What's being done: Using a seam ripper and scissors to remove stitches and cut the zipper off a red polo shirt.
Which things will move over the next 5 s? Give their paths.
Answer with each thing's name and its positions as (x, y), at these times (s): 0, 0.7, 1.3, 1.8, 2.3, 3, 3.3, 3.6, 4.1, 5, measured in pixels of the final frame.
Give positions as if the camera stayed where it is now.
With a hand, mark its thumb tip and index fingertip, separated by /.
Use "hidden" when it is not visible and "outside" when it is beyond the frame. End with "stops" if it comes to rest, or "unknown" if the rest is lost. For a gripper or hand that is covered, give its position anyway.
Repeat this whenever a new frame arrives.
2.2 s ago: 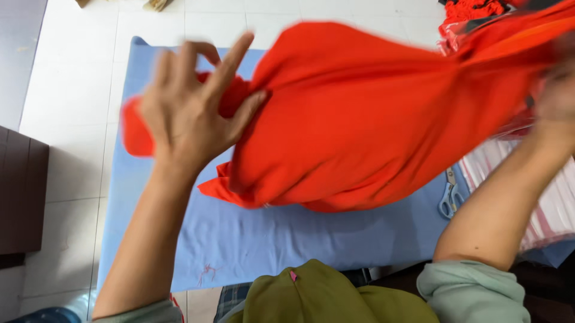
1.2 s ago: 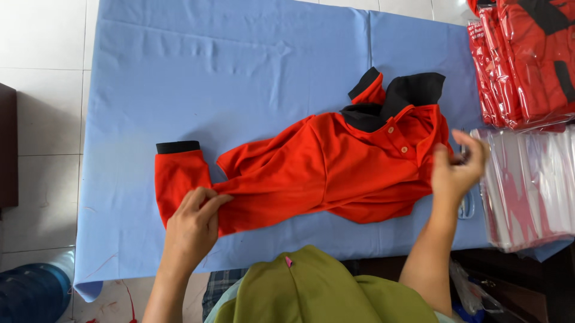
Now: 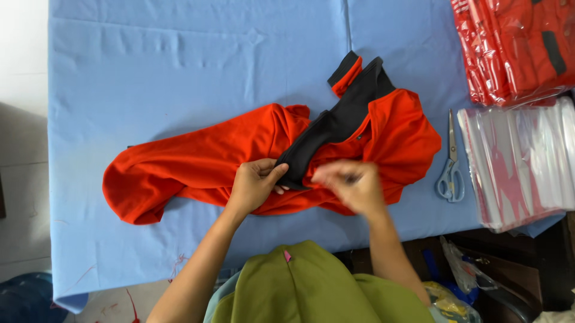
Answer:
small black thread snips: (350, 179) (353, 87) (374, 145) (315, 210) (288, 183) hidden hidden hidden hidden (318, 184)
left hand: (289, 166)/(291, 169) (269, 159)/(278, 164) (266, 158)/(278, 164) (279, 179)/(281, 179) (273, 181)/(275, 177) (269, 184)/(270, 182) (269, 183)/(268, 182) (268, 182)/(266, 182) (266, 183)/(266, 184) (247, 249)/(240, 221)
right hand: (314, 175)/(315, 173) (334, 86)/(337, 87) (348, 139)/(354, 148) (278, 211)/(281, 213) (286, 190)/(290, 178) (288, 189)/(289, 202) (283, 182)/(285, 202) (280, 179)/(282, 198) (279, 179)/(281, 197) (315, 172)/(305, 181)

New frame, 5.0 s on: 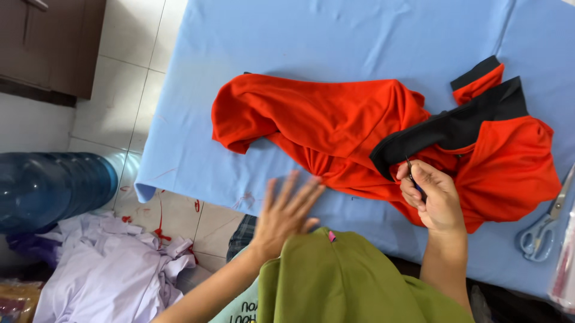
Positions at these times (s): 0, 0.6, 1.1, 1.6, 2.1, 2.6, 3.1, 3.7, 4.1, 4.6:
red long-sleeved polo shirt with black collar and cuffs: (377, 139) (377, 139) (377, 139) (377, 139) (414, 166) (418, 123) (423, 87) (391, 91) (398, 94) (398, 97)
small black thread snips: (413, 179) (456, 177) (372, 210) (428, 279) outside outside outside (483, 221) (568, 246) (490, 228)
left hand: (317, 211)/(324, 183) (242, 208)/(223, 185) (86, 254)/(77, 238) (350, 168)/(354, 134) (401, 150)/(382, 170) unknown
right hand: (417, 167)/(399, 171) (464, 169)/(443, 175) (356, 199)/(359, 191) (415, 286)/(413, 295) outside unknown

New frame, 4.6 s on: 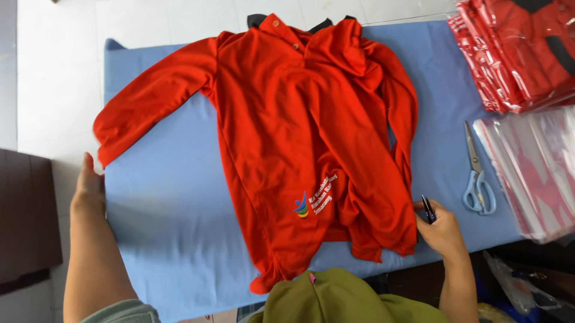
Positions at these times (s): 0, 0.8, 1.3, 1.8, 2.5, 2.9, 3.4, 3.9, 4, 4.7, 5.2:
red long-sleeved polo shirt with black collar and cuffs: (310, 139) (305, 140) (305, 136) (303, 141) (301, 143) (303, 139) (302, 139) (303, 140) (302, 139) (301, 125) (302, 120)
small black thread snips: (429, 210) (386, 185) (355, 192) (362, 173) (385, 208) (392, 198) (356, 199) (449, 282) (450, 280) (466, 139) (415, 170)
left hand: (90, 152)/(126, 163) (310, 224)/(305, 189) (289, 196)/(275, 179) (272, 192)/(276, 193) (306, 234)/(298, 229) (216, 207)/(215, 207) (241, 204)/(241, 200) (234, 210)/(232, 200) (228, 225)/(219, 209) (214, 139)/(217, 149) (219, 193)/(212, 196)
right hand: (410, 211)/(411, 209) (353, 191)/(354, 185) (325, 202)/(333, 172) (349, 176)/(347, 183) (363, 208)/(368, 207) (365, 197)/(366, 190) (333, 196)/(335, 197) (428, 304)/(442, 311) (425, 288)/(437, 301) (446, 135)/(441, 136) (394, 165)/(402, 164)

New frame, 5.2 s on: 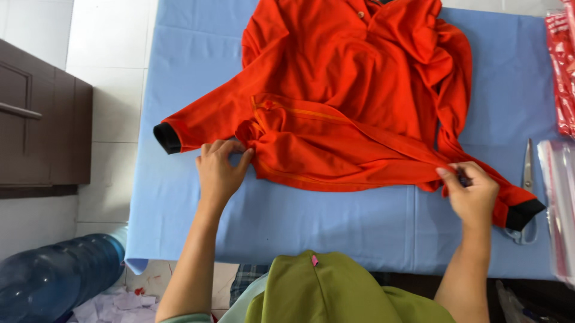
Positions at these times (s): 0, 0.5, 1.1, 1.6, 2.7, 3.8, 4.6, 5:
red long-sleeved polo shirt with black collar and cuffs: (350, 99) (350, 108) (347, 108) (343, 108) (335, 109) (321, 115) (326, 116) (329, 117)
small black thread snips: (464, 179) (500, 172) (381, 183) (249, 173) (260, 180) (257, 202) (260, 206) (259, 212)
left hand: (252, 151)/(244, 153) (241, 166)/(236, 158) (244, 156)/(240, 151) (230, 168)/(228, 161) (218, 180)/(224, 183) (228, 199)/(230, 199) (236, 213)/(237, 212) (236, 210)/(238, 210)
right hand: (441, 167)/(449, 169) (479, 164)/(484, 170) (357, 172)/(362, 171) (237, 175)/(240, 167) (240, 180)/(249, 183) (242, 201)/(237, 195) (244, 207)/(249, 195) (248, 215)/(256, 203)

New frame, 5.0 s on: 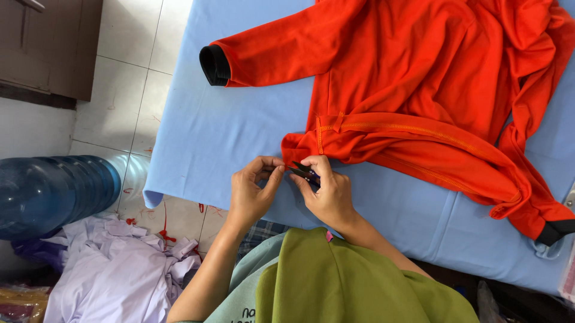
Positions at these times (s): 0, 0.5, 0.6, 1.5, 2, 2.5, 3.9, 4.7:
small black thread snips: (305, 174) (304, 173) (303, 173) (317, 167) (317, 163) (309, 165) (294, 158) (357, 155)
left hand: (281, 166)/(282, 166) (280, 168)/(282, 167) (281, 169)/(282, 169) (272, 165)/(276, 162) (283, 156)/(285, 155) (285, 152)/(287, 153) (288, 155)/(289, 156) (313, 158)/(300, 132)
right hand: (292, 174)/(305, 164) (291, 174)/(302, 165) (291, 174)/(302, 165) (298, 162)/(302, 169) (299, 160)/(306, 170) (297, 164)/(299, 160) (297, 160)/(297, 156) (333, 154)/(338, 151)

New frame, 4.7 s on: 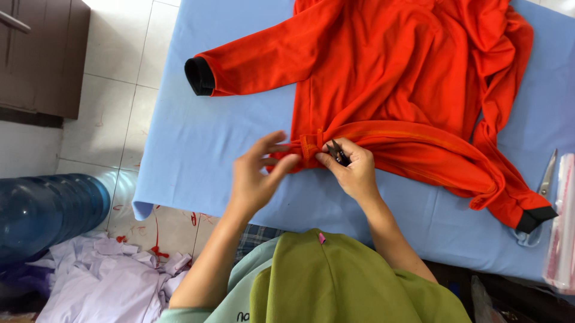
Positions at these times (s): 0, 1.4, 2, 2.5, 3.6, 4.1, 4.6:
red long-sleeved polo shirt with black collar and cuffs: (395, 85) (394, 90) (395, 90) (395, 91) (399, 71) (436, 100) (388, 81)
small black thread snips: (339, 153) (296, 149) (292, 148) (292, 148) (531, 239) outside (489, 149)
left hand: (295, 157)/(282, 133) (282, 143)/(283, 145) stops
right hand: (316, 154)/(321, 151) (292, 152)/(300, 154) (291, 149)/(297, 147) (292, 149)/(295, 148) (518, 215)/(516, 216) outside (472, 138)/(460, 135)

